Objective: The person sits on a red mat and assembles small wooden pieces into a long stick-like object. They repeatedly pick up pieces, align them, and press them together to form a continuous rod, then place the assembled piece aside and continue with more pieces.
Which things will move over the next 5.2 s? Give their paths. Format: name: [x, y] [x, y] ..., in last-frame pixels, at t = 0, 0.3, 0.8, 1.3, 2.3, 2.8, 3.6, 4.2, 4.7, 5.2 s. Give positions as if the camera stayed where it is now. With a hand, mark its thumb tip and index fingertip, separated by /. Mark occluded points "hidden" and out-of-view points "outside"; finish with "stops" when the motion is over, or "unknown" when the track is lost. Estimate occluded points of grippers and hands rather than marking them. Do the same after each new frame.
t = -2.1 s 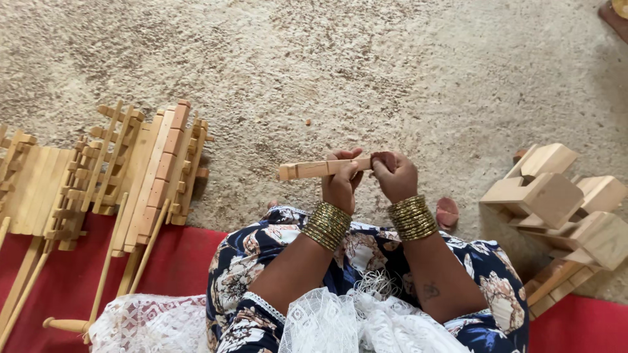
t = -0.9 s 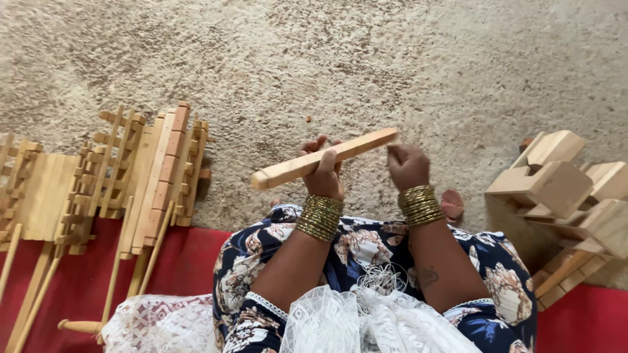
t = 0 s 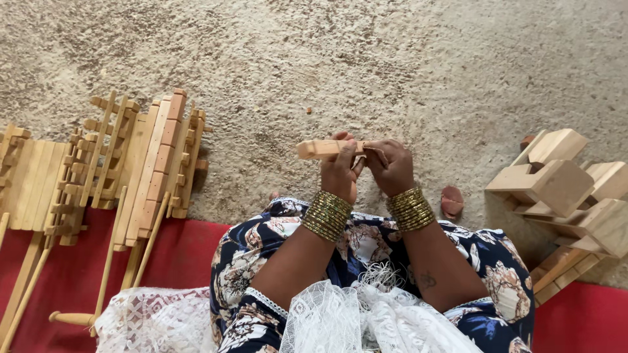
notched wooden stick: [336, 149] [346, 149] [357, 153] [360, 161] [353, 150] [357, 149] [367, 155] [358, 149] [350, 144] [358, 153]
reddish-brown sandpaper piece: [373, 149] [387, 149] [384, 150] [387, 149] [383, 150] [388, 147] [394, 147] [386, 150] [354, 165] [386, 150]
left hand: [350, 145]/[345, 135] [341, 140]/[335, 123] [342, 148]/[354, 142] [356, 160]/[363, 159] [329, 144]/[338, 137] [354, 153]/[359, 139] [372, 164]/[376, 147] [360, 155]/[350, 140] [336, 145]/[333, 136] [356, 156]/[352, 145]
right hand: [369, 151]/[369, 148] [381, 149]/[378, 147] [376, 151]/[372, 151] [378, 151]/[377, 148] [373, 151]/[370, 153] [377, 150]/[375, 150] [383, 144]/[383, 146] [372, 149]/[370, 146] [360, 157]/[357, 155] [375, 151]/[371, 149]

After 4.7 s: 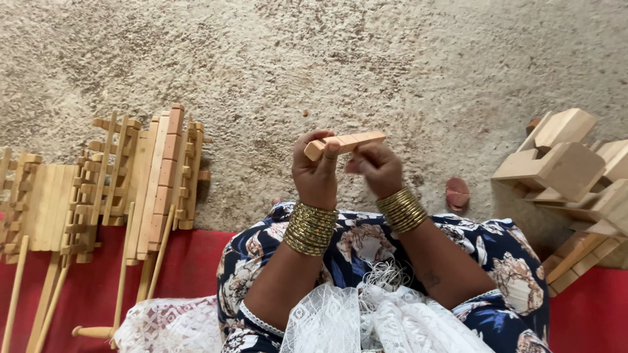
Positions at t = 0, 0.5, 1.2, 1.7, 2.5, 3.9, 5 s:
notched wooden stick: [345, 143] [354, 151] [357, 152] [359, 162] [346, 150] [346, 148] [345, 145]
reddish-brown sandpaper piece: [355, 163] [385, 146] [393, 142] [391, 143] [391, 143] [378, 147] [372, 146]
left hand: [331, 145]/[328, 136] [353, 154]/[348, 144] [349, 167]/[347, 145] [357, 180]/[351, 161] [353, 150]/[353, 139] [342, 151]/[339, 136] [347, 143]/[346, 131]
right hand: [360, 154]/[357, 153] [374, 148]/[371, 146] [381, 142]/[379, 141] [385, 148]/[384, 148] [386, 142]/[383, 142] [376, 143]/[373, 144] [367, 142]/[363, 144]

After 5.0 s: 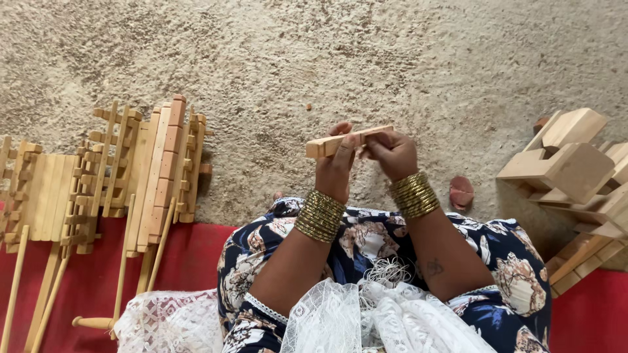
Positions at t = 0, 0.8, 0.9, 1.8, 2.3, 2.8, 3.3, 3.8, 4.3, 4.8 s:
notched wooden stick: [348, 140] [364, 147] [366, 151] [342, 138] [346, 143] [344, 134] [329, 121] [325, 91] [424, 149] [382, 135]
reddish-brown sandpaper piece: [376, 141] [394, 133] [395, 133] [354, 160] hidden hidden hidden hidden hidden hidden
left hand: [350, 138]/[350, 126] [377, 155]/[370, 137] [380, 160]/[373, 142] [330, 131]/[340, 134] [337, 143]/[330, 130] [328, 131]/[335, 126] [301, 121]/[310, 104] [321, 113]/[342, 119] [413, 167]/[412, 155] [373, 140]/[387, 152]
right hand: [370, 138]/[366, 139] [385, 134]/[382, 132] [386, 137]/[382, 134] [352, 151]/[349, 154] [348, 154]/[343, 134] [352, 143]/[347, 126] [406, 125]/[408, 127] [381, 145]/[370, 147] [453, 97]/[451, 78] [385, 122]/[380, 106]

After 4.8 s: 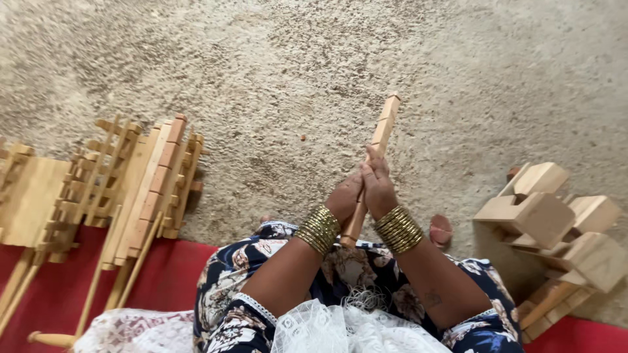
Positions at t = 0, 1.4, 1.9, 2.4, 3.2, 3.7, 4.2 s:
notched wooden stick: [371, 171] [415, 162] [414, 159] [303, 137] [304, 132] [331, 146] [385, 185]
left hand: [362, 175]/[375, 187] [375, 198]/[384, 211] [371, 192]/[382, 212] [340, 163]/[346, 174] [312, 149]/[324, 151] [324, 155]/[342, 161] [370, 191]/[379, 200]
right hand: [375, 159]/[371, 144] [428, 145]/[405, 157] [409, 145]/[406, 151] [341, 188]/[350, 175] [323, 213]/[338, 200] [340, 183]/[348, 157] [398, 151]/[424, 142]

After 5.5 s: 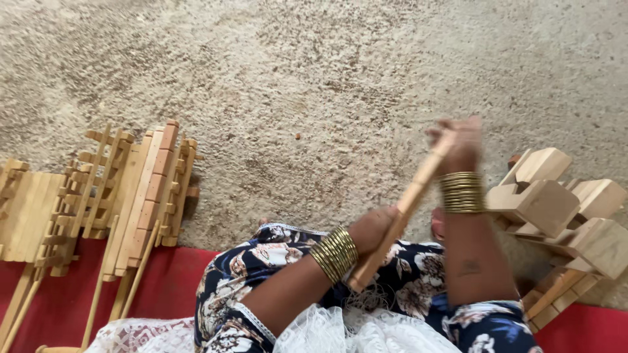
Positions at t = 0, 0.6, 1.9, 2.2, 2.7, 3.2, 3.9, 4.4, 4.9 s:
notched wooden stick: [405, 208] [444, 166] [387, 147] [429, 160] [356, 118] [292, 114] [302, 131] [310, 124] [349, 149]
left hand: [392, 211]/[395, 229] [396, 206]/[404, 197] [376, 185]/[379, 177] [397, 206]/[411, 215] [348, 175]/[369, 182] [312, 145]/[327, 145] [305, 149]/[322, 154] [311, 147]/[322, 152] [343, 165]/[354, 175]
right hand: [455, 121]/[450, 119] [502, 125]/[480, 121] [367, 156]/[371, 158] [426, 125]/[425, 122] [346, 166]/[356, 153] [328, 185]/[340, 155] [317, 208]/[333, 203] [310, 213]/[326, 216] [381, 151]/[371, 153]

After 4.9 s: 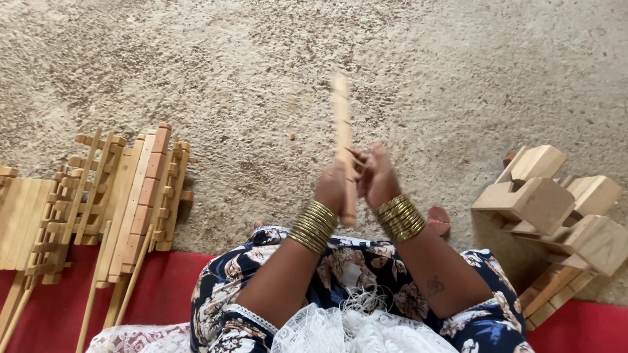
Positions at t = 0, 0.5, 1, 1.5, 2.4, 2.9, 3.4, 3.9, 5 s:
notched wooden stick: [344, 149] [402, 186] [373, 173] [367, 168] [402, 156] [318, 125] [310, 138] [326, 134] [366, 166]
reddish-brown sandpaper piece: [361, 163] hidden hidden hidden hidden hidden hidden hidden [369, 175]
left hand: [339, 165]/[350, 175] [389, 208]/[395, 221] [378, 203]/[374, 202] [373, 209]/[364, 191] [366, 190]/[365, 185] [326, 152]/[342, 159] [310, 152]/[320, 156] [325, 150]/[335, 159] [354, 176]/[362, 171]
right hand: [377, 150]/[367, 152] [418, 118]/[420, 108] [372, 146]/[388, 123] [358, 159]/[391, 132] [399, 136]/[403, 133] [336, 189]/[354, 154] [327, 221]/[337, 207] [320, 220]/[329, 219] [369, 174]/[365, 170]

